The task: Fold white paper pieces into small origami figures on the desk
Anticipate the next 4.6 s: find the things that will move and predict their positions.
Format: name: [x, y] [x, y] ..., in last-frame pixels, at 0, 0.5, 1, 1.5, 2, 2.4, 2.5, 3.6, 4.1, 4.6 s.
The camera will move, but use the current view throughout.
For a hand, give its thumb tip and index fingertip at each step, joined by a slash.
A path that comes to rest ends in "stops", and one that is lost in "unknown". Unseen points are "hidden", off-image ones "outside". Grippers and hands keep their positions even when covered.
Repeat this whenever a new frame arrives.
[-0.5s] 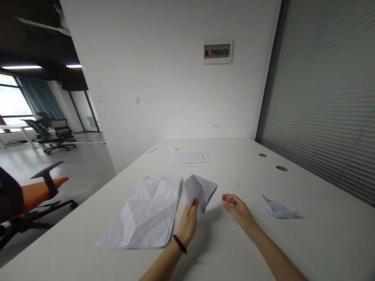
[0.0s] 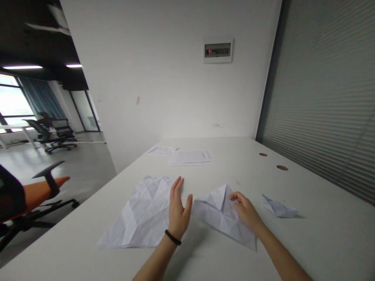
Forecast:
creased white paper sheet: [223, 212] [218, 226] [218, 225] [211, 225] [214, 229] [215, 224] [212, 225] [212, 228] [210, 217] [186, 215]
left hand: [191, 195]/[186, 181] [213, 230]/[213, 208] [213, 227]/[212, 207] [189, 206]/[200, 195] [197, 255]/[207, 224] [192, 197]/[192, 204] [189, 192]/[190, 196] [202, 217]/[199, 200] [184, 207]/[196, 186] unknown
right hand: [234, 206]/[230, 200] [220, 230]/[213, 208] [235, 208]/[224, 202] [219, 218]/[215, 206] [221, 216]/[217, 205] [248, 192]/[231, 185] [239, 204]/[232, 183] [215, 217]/[216, 201] [220, 208]/[223, 192] [220, 208]/[223, 191]

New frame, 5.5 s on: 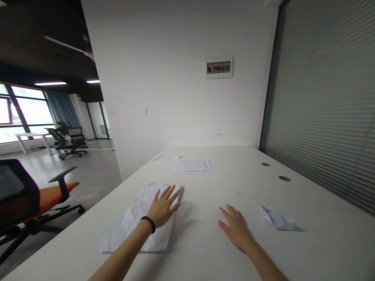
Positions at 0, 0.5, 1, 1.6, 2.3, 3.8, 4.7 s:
small white origami boat: [278, 219] [278, 219] [270, 212] [219, 216] [215, 224] [212, 224] [210, 215]
left hand: [180, 204]/[181, 191] [205, 224]/[205, 209] [204, 224]/[205, 210] [207, 224]/[206, 211] [207, 225]/[207, 225] [209, 225]/[212, 218] [209, 221]/[208, 205]
right hand: [220, 222]/[221, 209] [221, 223]/[219, 211] [265, 208]/[265, 204] [234, 215]/[225, 201] [220, 225]/[217, 216] [215, 223]/[208, 217] [216, 219]/[212, 214]

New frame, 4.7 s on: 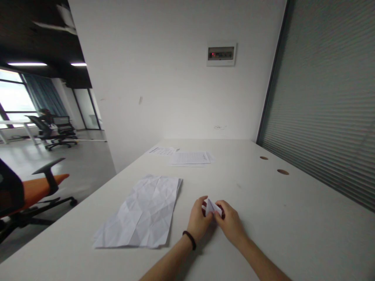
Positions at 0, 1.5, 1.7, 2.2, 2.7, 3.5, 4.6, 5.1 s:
small white origami boat: [212, 208] [213, 212] [212, 213] [212, 210] [211, 207] [214, 219] [214, 212] [212, 215]
left hand: [210, 214]/[209, 198] [206, 217]/[212, 220] [212, 218]/[212, 222] [216, 225]/[215, 205] [203, 202]/[205, 196] [218, 238]/[214, 229] [201, 210]/[207, 214] [200, 222]/[205, 213]
right hand: [218, 212]/[213, 207] [225, 217]/[215, 216] [219, 218]/[215, 221] [218, 213]/[214, 203] [217, 209]/[216, 200] [225, 223]/[219, 225] [226, 218]/[219, 215] [220, 223]/[215, 211]

